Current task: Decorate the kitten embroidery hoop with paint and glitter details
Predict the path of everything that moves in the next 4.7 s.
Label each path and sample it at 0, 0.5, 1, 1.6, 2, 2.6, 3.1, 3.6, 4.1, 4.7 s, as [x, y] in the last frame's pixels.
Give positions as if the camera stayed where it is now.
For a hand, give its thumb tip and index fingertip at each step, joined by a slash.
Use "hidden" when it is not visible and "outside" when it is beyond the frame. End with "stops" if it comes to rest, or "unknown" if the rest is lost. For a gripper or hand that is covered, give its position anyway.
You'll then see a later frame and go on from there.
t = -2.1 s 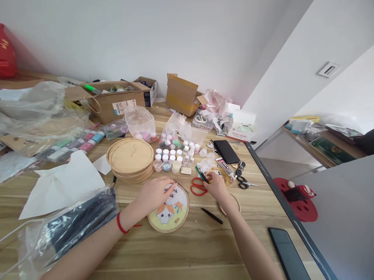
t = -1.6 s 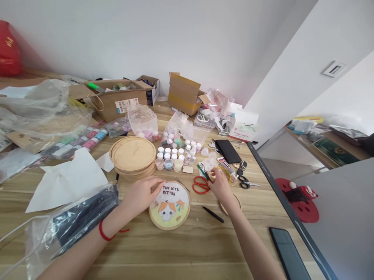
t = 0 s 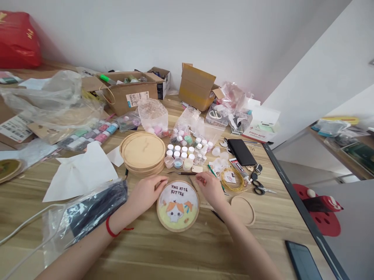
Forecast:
left hand: [168, 182]/[169, 182] [164, 182]/[168, 176] [169, 184]/[174, 180] [164, 184]/[163, 180] [158, 183]/[162, 180] [159, 198]/[157, 194] [166, 232]/[165, 185] [167, 233]/[165, 185] [170, 237]/[159, 191] [170, 242]/[154, 183]
right hand: [197, 179]/[194, 179] [193, 183]/[193, 182] [194, 183]/[193, 180] [192, 179]/[189, 180] [184, 177]/[182, 178] [209, 192]/[204, 189] [192, 230]/[199, 191] [191, 230]/[210, 189] [196, 235]/[218, 202] [196, 235]/[225, 194]

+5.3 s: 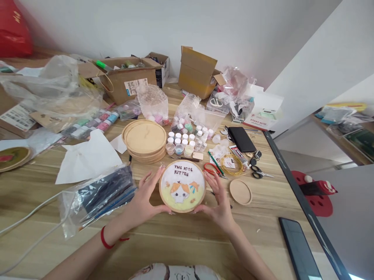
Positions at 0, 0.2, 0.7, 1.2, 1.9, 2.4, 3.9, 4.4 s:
black tweezers: [227, 204] [227, 204] [227, 204] [222, 199] [216, 185] [182, 162] [191, 163] [191, 163]
left hand: [172, 210]/[161, 168] [169, 211]/[163, 173] [168, 210]/[164, 174] [156, 189]/[158, 182] [148, 178]/[151, 183] [144, 181]/[148, 183] [158, 183]/[160, 185] [158, 184]/[160, 185]
right hand: [194, 208]/[215, 174] [189, 210]/[207, 177] [190, 210]/[207, 176] [225, 197]/[222, 196] [218, 184]/[215, 186] [194, 165]/[190, 166] [213, 169]/[211, 169] [220, 171]/[213, 169]

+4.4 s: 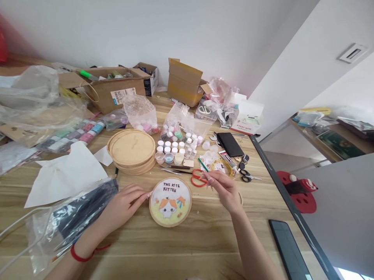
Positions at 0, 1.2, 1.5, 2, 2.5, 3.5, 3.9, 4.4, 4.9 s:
green pencil: [204, 166] [203, 171] [203, 167] [214, 161] [219, 160] [164, 173] [168, 175] stops
right hand: [209, 179]/[202, 177] [211, 172]/[207, 169] [210, 174]/[206, 169] [213, 165]/[213, 160] [219, 157]/[219, 160] [174, 176]/[171, 175] [218, 163]/[219, 161] [219, 161]/[224, 159] [220, 157]/[220, 158]

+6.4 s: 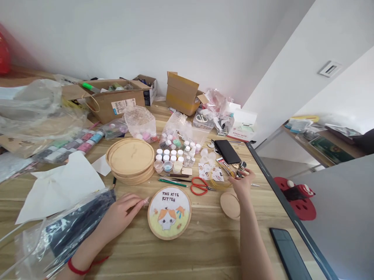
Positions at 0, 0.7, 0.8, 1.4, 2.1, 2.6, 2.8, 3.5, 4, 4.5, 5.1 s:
gold wire coil: [224, 176] [228, 180] [230, 178] [232, 168] [224, 168] [216, 157] [214, 158] [217, 164] [234, 166] [233, 167] [209, 164]
left hand: [145, 204]/[146, 207] [220, 164]/[218, 153] [218, 160]/[224, 158] [223, 162]/[221, 167] [220, 144]/[215, 163] [206, 134]/[200, 152] [207, 139]/[200, 155] [213, 142]/[204, 158] [219, 152]/[216, 165] [214, 163]/[214, 161] [199, 171]/[200, 172]
right hand: [228, 174]/[242, 169] [234, 179]/[249, 158] [236, 177]/[253, 157] [230, 165]/[228, 162] [237, 159]/[224, 161] [222, 170]/[217, 170] [228, 169]/[223, 171] [227, 171]/[218, 162] [255, 160]/[243, 169] [246, 161]/[239, 168] [211, 169]/[209, 174]

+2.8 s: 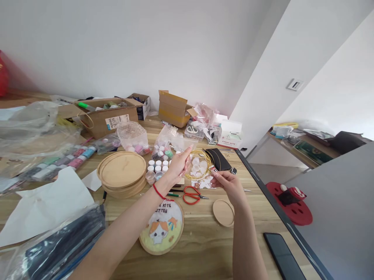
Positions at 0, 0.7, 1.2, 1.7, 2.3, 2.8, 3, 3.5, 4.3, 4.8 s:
gold wire coil: [198, 164] [202, 169] [220, 171] [220, 172] [199, 171] [198, 176] [200, 176] stops
left hand: [193, 147]/[188, 162] [199, 150]/[191, 165] [207, 159]/[205, 173] [205, 170]/[205, 169] [189, 180]/[190, 180] [186, 181]/[187, 182] [189, 183]/[189, 183] [193, 188]/[194, 188] [202, 172]/[208, 172] [179, 176]/[183, 176]
right hand: [214, 174]/[211, 176] [214, 176]/[206, 169] [239, 164]/[230, 174] [231, 166]/[227, 173] [202, 177]/[201, 182] [201, 186]/[199, 190] [204, 184]/[201, 186] [205, 187]/[201, 186] [208, 174]/[209, 172] [211, 175]/[212, 173]

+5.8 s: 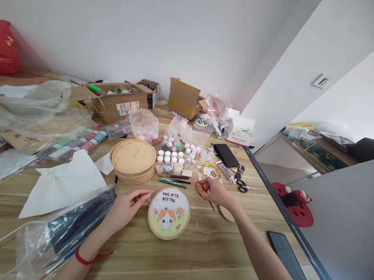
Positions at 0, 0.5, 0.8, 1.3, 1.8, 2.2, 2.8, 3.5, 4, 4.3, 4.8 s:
right hand: [204, 193]/[203, 187] [206, 198]/[200, 201] [209, 195]/[201, 194] [214, 176]/[211, 172] [213, 178]/[212, 177] [237, 182]/[238, 181] [207, 161]/[207, 159] [206, 153]/[205, 156] [207, 152]/[208, 146] [207, 154]/[207, 149] [204, 154]/[205, 149]

